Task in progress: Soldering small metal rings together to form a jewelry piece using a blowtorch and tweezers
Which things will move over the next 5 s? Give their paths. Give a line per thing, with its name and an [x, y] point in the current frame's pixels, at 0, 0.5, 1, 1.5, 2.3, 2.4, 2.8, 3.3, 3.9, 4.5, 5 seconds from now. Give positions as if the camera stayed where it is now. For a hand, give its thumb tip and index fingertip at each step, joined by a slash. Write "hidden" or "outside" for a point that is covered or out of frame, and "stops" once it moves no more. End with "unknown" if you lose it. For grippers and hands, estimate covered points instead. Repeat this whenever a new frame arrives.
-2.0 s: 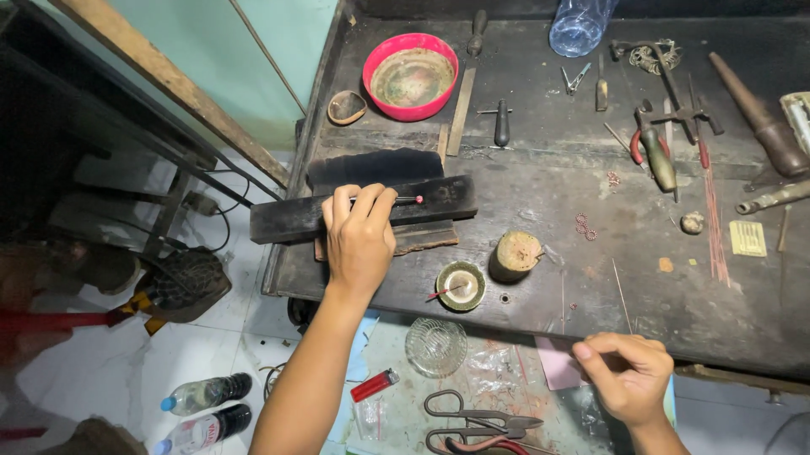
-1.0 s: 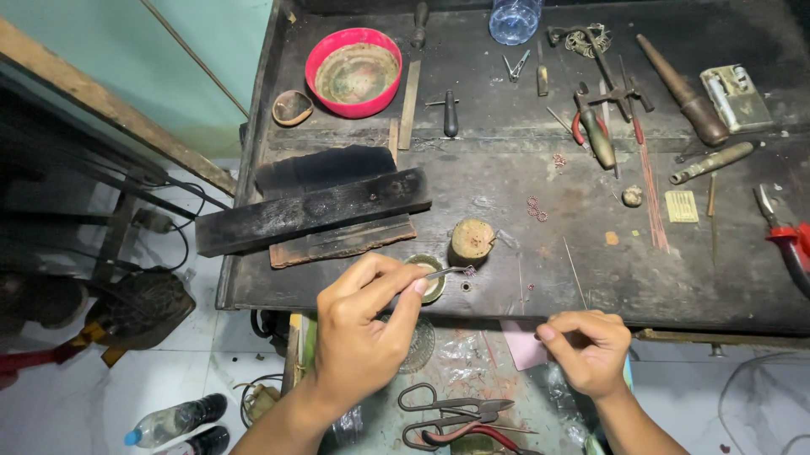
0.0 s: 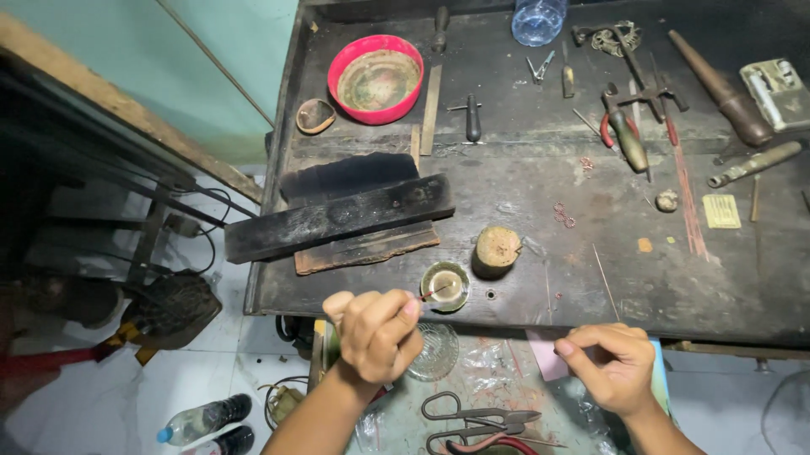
metal tweezers: [437, 311] [436, 307] [440, 306] [442, 295] [406, 240] [413, 232] [425, 183] [416, 186] [415, 190] [473, 269] [531, 293]
small metal ring piece: [464, 298] [463, 293] [467, 291] [469, 279] [422, 219] [428, 210] [392, 181] [394, 200] stops
left hand: [407, 312]/[412, 305] [401, 313]/[408, 313] [414, 321]/[418, 313] [423, 306]/[421, 302] [375, 262]/[389, 270] [388, 273]/[392, 270] [306, 258]/[293, 244] [306, 247]/[296, 236] [309, 244]/[299, 234] [213, 261]/[201, 250] [241, 230]/[258, 233]
right hand: [559, 341]/[568, 360] [560, 342]/[569, 359] [557, 345]/[567, 360] [536, 346]/[534, 351] [394, 254]/[389, 244] [406, 246]/[400, 240] [426, 197]/[416, 195] [427, 191]/[419, 190] [420, 191]/[420, 196] [475, 293]/[466, 274] [494, 342]/[501, 332]

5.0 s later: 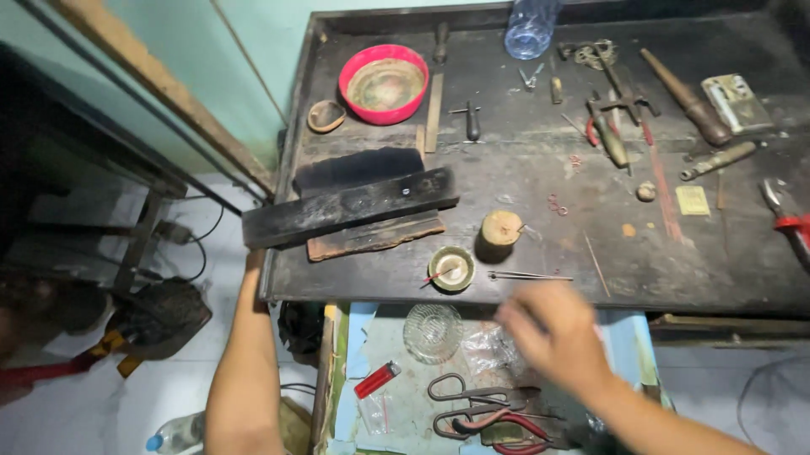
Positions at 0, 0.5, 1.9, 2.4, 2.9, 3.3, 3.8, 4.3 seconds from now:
metal blowtorch: hidden [196, 212] [409, 294] [470, 305] [457, 325] [456, 312] [444, 313] [402, 291]
red lighter: [376, 379] [376, 379] hidden [397, 316] [393, 300] [426, 280] [423, 275] [386, 322]
blue-lined workbench drawer: [487, 379] [491, 385] [490, 345] stops
left hand: [248, 225]/[263, 230] [216, 241]/[221, 241] [368, 334]/[381, 310] [393, 327]/[391, 323] [378, 271]/[409, 313] [415, 257]/[437, 291] [411, 253]/[436, 285] [404, 343]/[400, 323]
right hand: [504, 313]/[509, 304] outside/[462, 443] [417, 368]/[402, 368] [473, 378]/[467, 349] [462, 402]/[468, 347] [455, 393]/[469, 336] [442, 395]/[458, 332] [414, 382]/[421, 312]

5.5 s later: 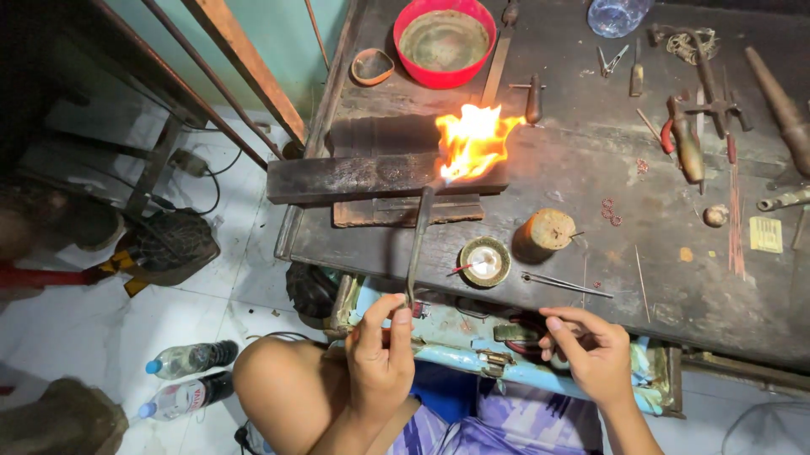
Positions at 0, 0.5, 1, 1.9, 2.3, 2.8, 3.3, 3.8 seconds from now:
metal blowtorch: [413, 265] [414, 264] [393, 254] [387, 257] [404, 259] [389, 247] [408, 259] [399, 255]
left hand: [404, 317]/[401, 299] [403, 317]/[401, 301] [384, 306]/[387, 293] [374, 307]/[376, 293] [393, 310]/[391, 293] [377, 300]/[377, 285] [395, 310]/[393, 293] [387, 306]/[386, 290]

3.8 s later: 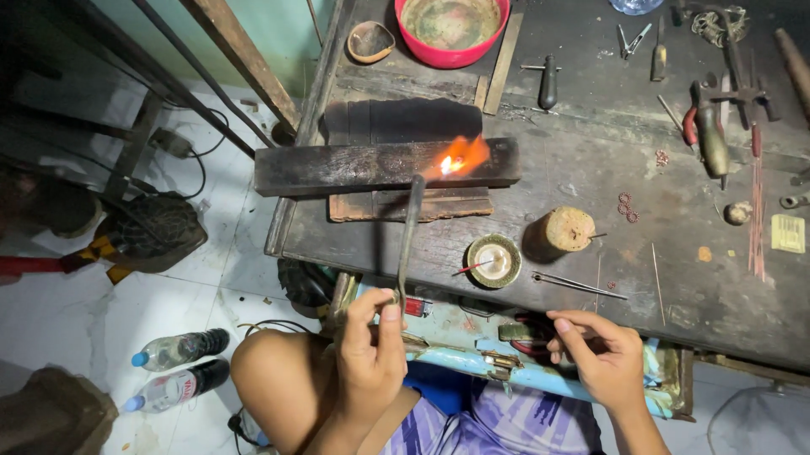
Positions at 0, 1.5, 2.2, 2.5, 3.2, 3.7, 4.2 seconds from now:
metal blowtorch: [404, 257] [359, 253] [368, 248] [374, 247] [376, 247] stops
left hand: [391, 313]/[390, 295] [341, 302]/[346, 288] [352, 294]/[359, 279] [356, 291]/[363, 277] [359, 289]/[365, 275] stops

